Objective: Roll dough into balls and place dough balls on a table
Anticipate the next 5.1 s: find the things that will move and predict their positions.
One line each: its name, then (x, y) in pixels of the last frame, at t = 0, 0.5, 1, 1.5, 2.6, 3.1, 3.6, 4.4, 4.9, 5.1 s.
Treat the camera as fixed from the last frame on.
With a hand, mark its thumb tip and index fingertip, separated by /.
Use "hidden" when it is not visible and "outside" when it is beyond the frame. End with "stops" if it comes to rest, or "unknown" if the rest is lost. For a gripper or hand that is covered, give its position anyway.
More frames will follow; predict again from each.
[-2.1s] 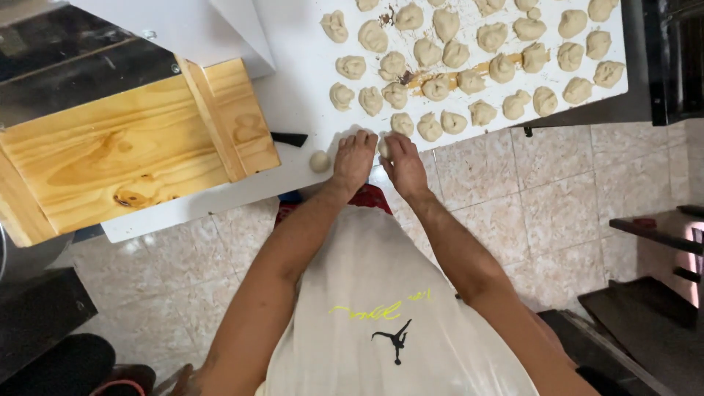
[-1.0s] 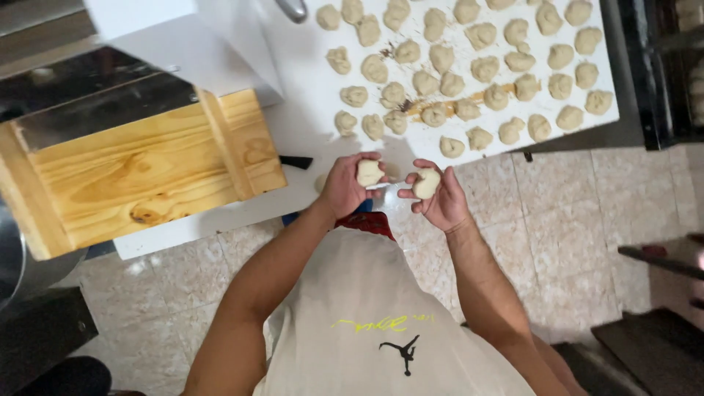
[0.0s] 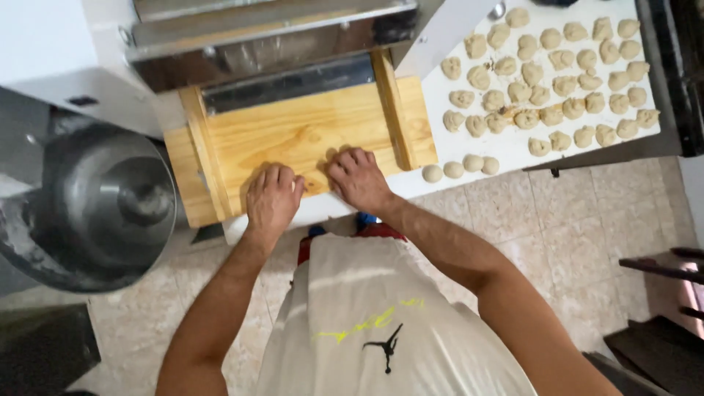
pale dough ball: (314, 179) (295, 179) hidden hidden hidden hidden hidden hidden hidden hidden
left hand: (302, 178)/(288, 181) (307, 179)/(290, 174) (296, 168)/(283, 164) (297, 151)/(276, 147) (306, 134)/(294, 127) (307, 168)/(292, 158) (301, 177)/(280, 170) (307, 173)/(290, 166) (296, 170)/(278, 160) (297, 130)/(282, 128)
right hand: (330, 178)/(335, 173) (324, 186)/(341, 170) (328, 166)/(345, 150) (316, 150)/(332, 131) (298, 132)/(315, 121) (308, 173)/(323, 147) (318, 178)/(334, 153) (304, 170)/(317, 146) (317, 162)/(333, 140) (294, 127)/(315, 115)

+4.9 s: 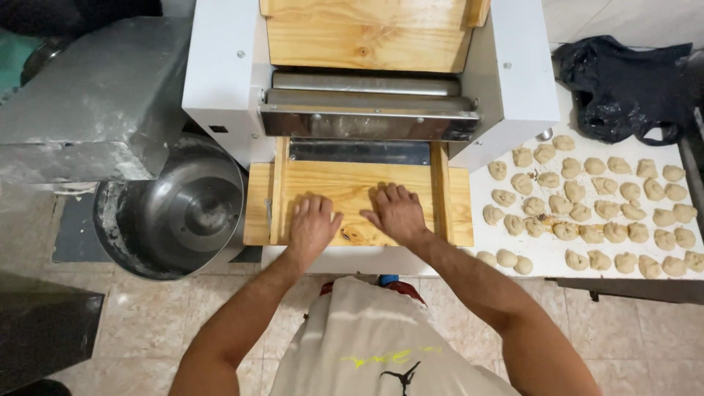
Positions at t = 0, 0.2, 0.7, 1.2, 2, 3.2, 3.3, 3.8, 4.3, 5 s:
left hand: (341, 217)/(328, 205) (351, 184)/(339, 179) (356, 199)/(346, 191) (346, 226)/(338, 214) (354, 206)/(344, 198) (345, 185)/(337, 178) (351, 199)/(343, 191) (355, 229)/(345, 215) (348, 238)/(335, 224) (352, 186)/(340, 181)
right hand: (361, 214)/(379, 198) (350, 181)/(368, 175) (355, 194)/(370, 180) (353, 228)/(367, 200) (350, 206)/(370, 192) (342, 182)/(365, 175) (342, 199)/(361, 184) (360, 229)/(380, 205) (368, 235)/(389, 215) (350, 185)/(368, 182)

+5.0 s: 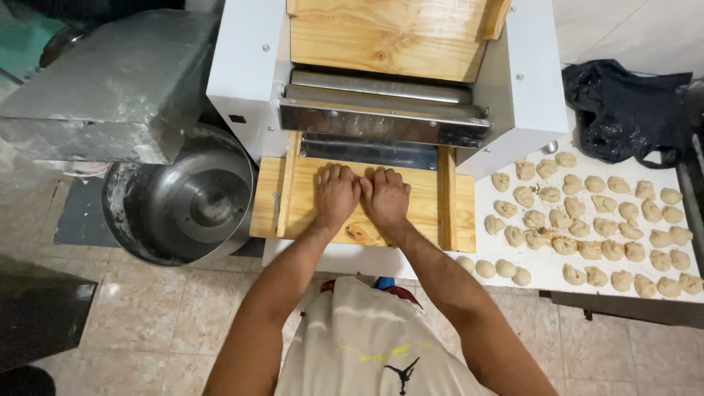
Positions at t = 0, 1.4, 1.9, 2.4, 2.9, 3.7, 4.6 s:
left hand: (360, 184)/(348, 179) (360, 211)/(354, 201) (349, 224)/(339, 210) (349, 222)/(339, 207) (351, 211)/(337, 194) (347, 226)/(349, 204) (342, 218)/(353, 204)
right hand: (358, 182)/(376, 181) (355, 210)/(369, 196) (365, 219)/(386, 203) (371, 218)/(388, 201) (371, 209)/(387, 186) (376, 225)/(377, 203) (376, 225)/(378, 214)

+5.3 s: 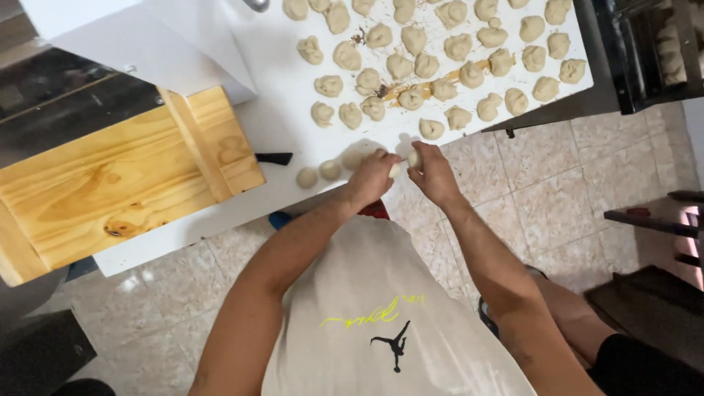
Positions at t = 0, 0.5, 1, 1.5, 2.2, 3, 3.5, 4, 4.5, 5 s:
pale dough ball: (393, 169) (391, 157) (390, 146) stops
pale dough ball: (414, 160) (410, 142) stops
lumpy dough piece: (431, 128) (431, 128) (431, 112) (268, 212) hidden hidden hidden hidden hidden hidden
lumpy dough piece: (458, 118) (460, 114) (499, 139) (346, 186) hidden hidden hidden hidden hidden hidden
left hand: (391, 178)/(401, 159) (405, 156)/(409, 128) (436, 128)/(442, 120) (268, 200)/(278, 197) (123, 210)/(101, 214) (81, 157)/(62, 162) (74, 163)/(55, 163) (71, 151)/(43, 150) (54, 148)/(46, 155) (48, 149)/(41, 153)
right hand: (412, 169)/(415, 142) (459, 133)/(465, 110) (509, 142)/(510, 121) (330, 182)/(326, 174) (148, 218)/(147, 212) (76, 163)/(103, 148) (68, 168)/(91, 148) (56, 158)/(85, 136) (53, 154)/(85, 143) (40, 160)/(70, 146)

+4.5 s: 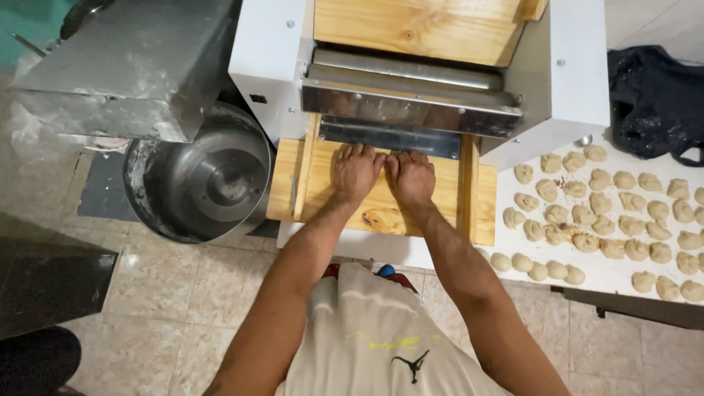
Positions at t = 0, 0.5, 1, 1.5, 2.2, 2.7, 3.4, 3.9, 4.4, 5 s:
left hand: (386, 156)/(368, 156) (378, 154)/(366, 153) (381, 171)/(368, 166) (378, 194)/(368, 185) (376, 161)/(360, 152) (384, 160)/(369, 149) (366, 200)/(355, 188) (371, 177)/(356, 167) (375, 165)/(361, 156) (378, 193)/(369, 184)
right hand: (387, 159)/(398, 161) (376, 158)/(391, 159) (382, 173)/(398, 168) (378, 192)/(394, 184) (379, 162)/(404, 155) (389, 153)/(406, 154) (389, 209)/(410, 193) (380, 183)/(402, 164) (374, 168)/(401, 162) (372, 197)/(389, 185)

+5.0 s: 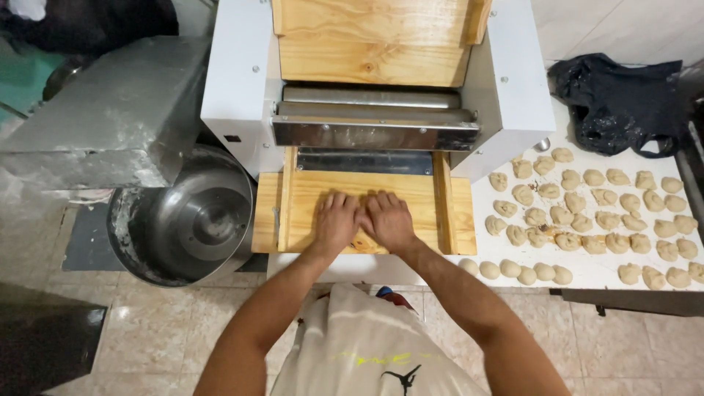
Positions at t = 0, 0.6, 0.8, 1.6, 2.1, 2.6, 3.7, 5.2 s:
left hand: (361, 215)/(352, 208) (346, 209)/(333, 202) (358, 197)/(347, 191) (356, 187)/(346, 180) (359, 196)/(350, 187) (358, 211)/(350, 201) (348, 216)/(328, 204) (363, 214)/(351, 200)
right hand: (355, 220)/(371, 206) (361, 222)/(383, 201) (352, 200)/(372, 191) (354, 188)/(377, 178) (355, 195)/(378, 182) (356, 210)/(371, 198) (374, 210)/(393, 194) (362, 203)/(381, 194)

